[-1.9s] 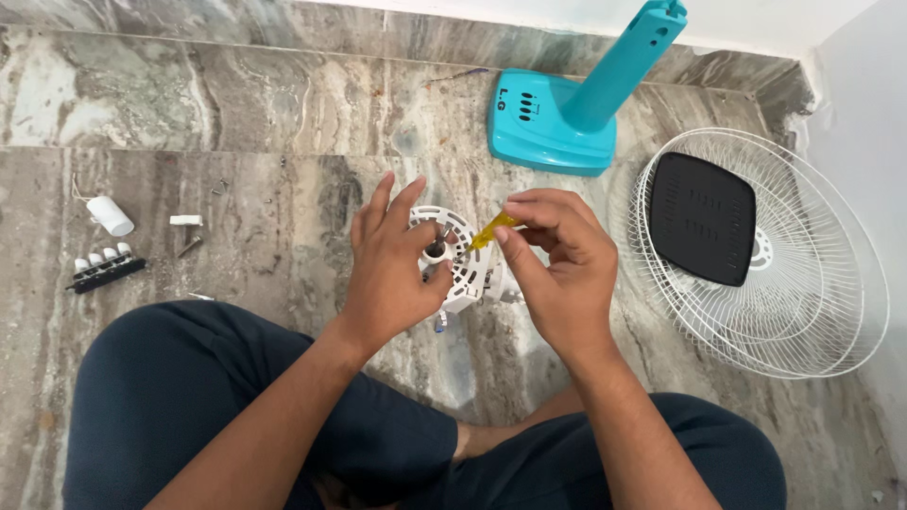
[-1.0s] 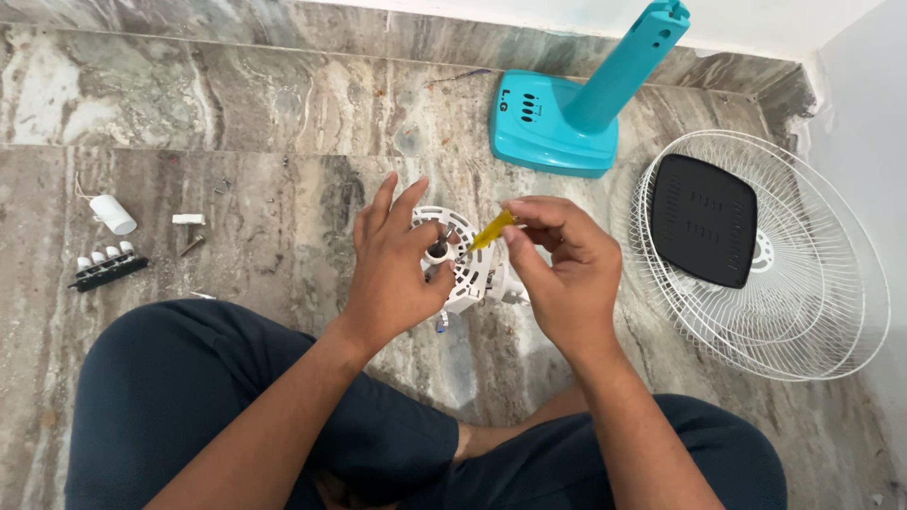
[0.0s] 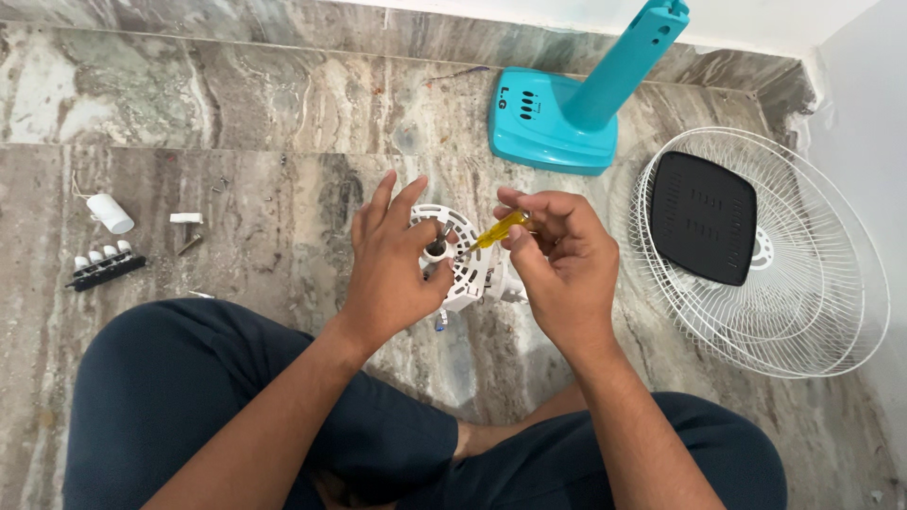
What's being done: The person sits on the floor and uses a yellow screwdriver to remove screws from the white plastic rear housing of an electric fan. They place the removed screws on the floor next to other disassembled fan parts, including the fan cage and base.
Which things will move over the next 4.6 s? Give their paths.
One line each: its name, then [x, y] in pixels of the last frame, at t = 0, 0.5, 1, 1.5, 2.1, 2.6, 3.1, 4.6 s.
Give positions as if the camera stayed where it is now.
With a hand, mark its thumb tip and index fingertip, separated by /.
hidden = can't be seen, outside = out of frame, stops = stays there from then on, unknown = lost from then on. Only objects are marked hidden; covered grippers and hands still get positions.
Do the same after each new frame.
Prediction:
yellow screwdriver: [496, 232] [514, 226] [519, 231] [515, 235] [517, 233] [516, 233] [515, 233] [498, 230]
right hand: [513, 230]/[522, 201] [545, 200]/[560, 189] [553, 204]/[561, 200] [549, 211]/[555, 210] [553, 210]/[559, 208] [551, 211]/[558, 207] [550, 211]/[554, 206] [521, 216]/[533, 196]

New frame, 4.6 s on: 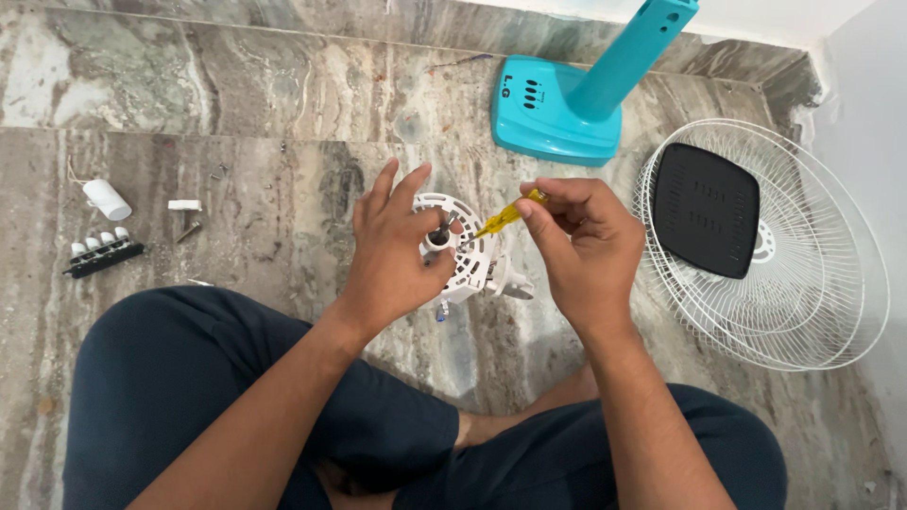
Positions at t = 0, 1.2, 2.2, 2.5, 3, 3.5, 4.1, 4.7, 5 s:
left hand: [446, 254]/[447, 232] [447, 255]/[448, 235] [445, 254]/[446, 234] [432, 255]/[448, 220] [431, 252]/[450, 207] [438, 250]/[442, 225] stops
right hand: [524, 206]/[536, 186] [501, 231]/[504, 204] [504, 222]/[509, 210] [502, 228]/[506, 206] [501, 228]/[507, 207] [512, 221]/[516, 202] [523, 216]/[515, 195] [511, 222]/[517, 203] [517, 222]/[518, 195]

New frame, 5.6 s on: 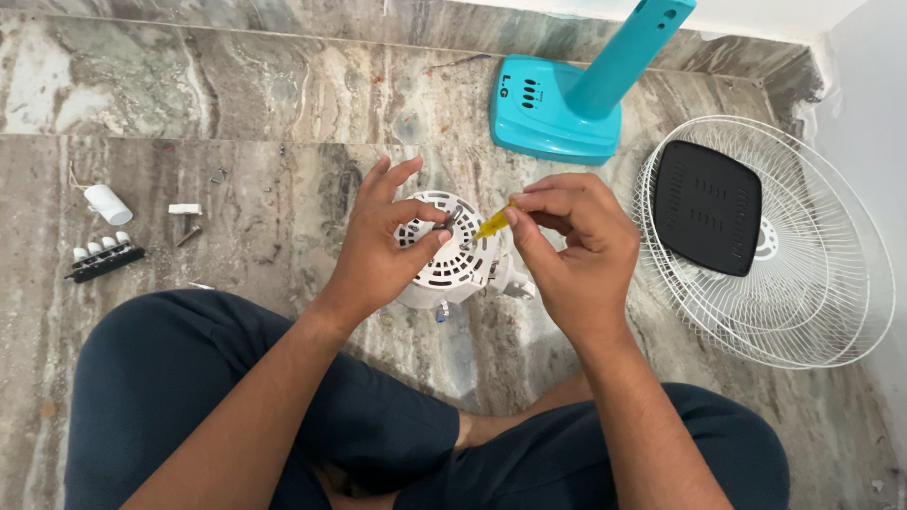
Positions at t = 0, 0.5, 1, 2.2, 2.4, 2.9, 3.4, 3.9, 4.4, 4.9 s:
yellow screwdriver: [493, 224] [495, 221] [498, 220] [521, 212] [523, 215] [518, 221] [519, 223] [523, 206] [506, 212] [501, 214]
left hand: [443, 238]/[442, 222] [442, 240]/[439, 219] [443, 236]/[431, 216] [462, 252]/[451, 246] [464, 255]/[440, 253] [448, 250]/[431, 254] [456, 258]/[450, 253] stops
right hand: [513, 213]/[516, 198] [516, 213]/[517, 197] [520, 214]/[526, 188] [566, 190]/[569, 182] [567, 192]/[568, 185] [556, 204]/[553, 197] [556, 210]/[556, 201] [568, 183]/[568, 169] [538, 191]/[544, 174] [522, 198]/[533, 182]

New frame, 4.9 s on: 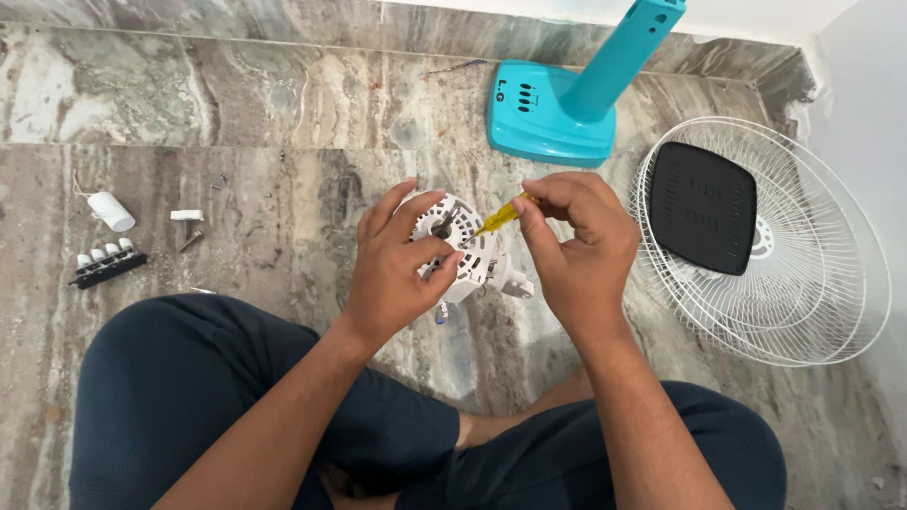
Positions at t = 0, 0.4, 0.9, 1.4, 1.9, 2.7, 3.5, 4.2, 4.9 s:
left hand: [456, 261]/[450, 257] [456, 261]/[450, 256] [455, 262]/[451, 256] [455, 261]/[451, 255] [456, 260]/[449, 255] [456, 237]/[450, 229] stops
right hand: [519, 202]/[530, 186] [513, 214]/[513, 188] [505, 219]/[510, 195] [509, 214]/[514, 198] [516, 213]/[517, 186] [501, 221]/[505, 198] [510, 222]/[515, 202] [504, 226]/[507, 202] [505, 223]/[504, 205]

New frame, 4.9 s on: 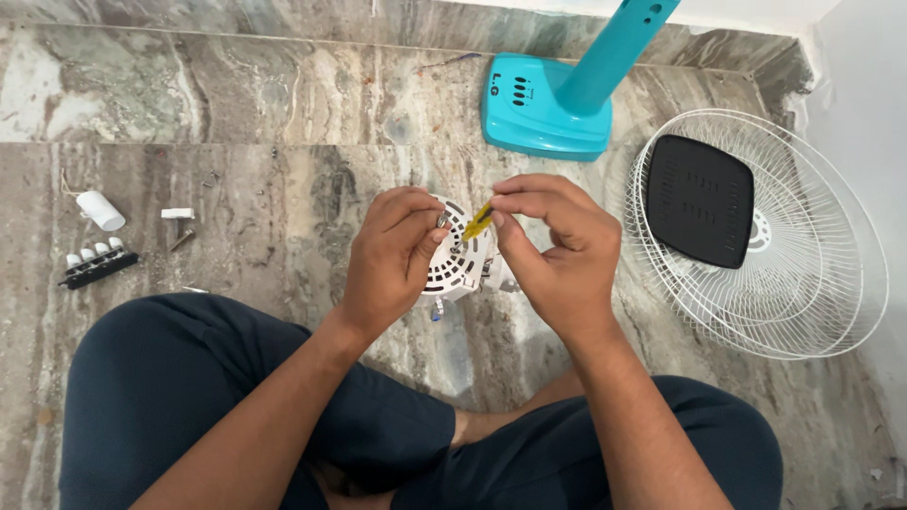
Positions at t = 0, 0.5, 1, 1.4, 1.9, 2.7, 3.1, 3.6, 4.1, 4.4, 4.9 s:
right hand: [497, 218]/[495, 199] [490, 221]/[494, 203] [497, 214]/[492, 191] [503, 211]/[499, 178] [499, 212]/[489, 188] [496, 211]/[491, 190] [503, 215]/[498, 197] [483, 217]/[478, 190] [489, 222]/[486, 192] [494, 213]/[493, 179] [492, 219]/[488, 198]

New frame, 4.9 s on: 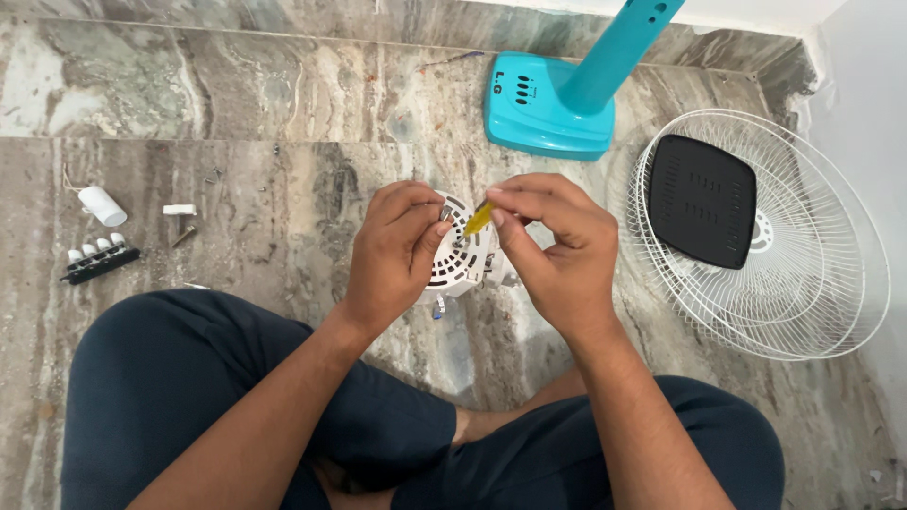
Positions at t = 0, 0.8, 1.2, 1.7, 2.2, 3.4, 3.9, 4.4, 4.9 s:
yellow screwdriver: [479, 218] [484, 215] [485, 211] [483, 214] [485, 213] [513, 210] [516, 210] [522, 208] [518, 215]
left hand: [449, 224]/[442, 215] [448, 225]/[444, 211] [447, 223]/[443, 215] [449, 224]/[442, 215] [447, 224]/[441, 216] [449, 241]/[439, 234] [436, 248]/[443, 237] [437, 255]/[447, 245] [436, 257]/[450, 253]
right hand: [497, 217]/[493, 196] [496, 218]/[499, 197] [503, 207]/[500, 178] [503, 210]/[501, 191] [504, 208]/[503, 183] [549, 179]/[559, 177] [554, 180]/[561, 179] [561, 179]/[568, 175] [552, 187]/[558, 184]

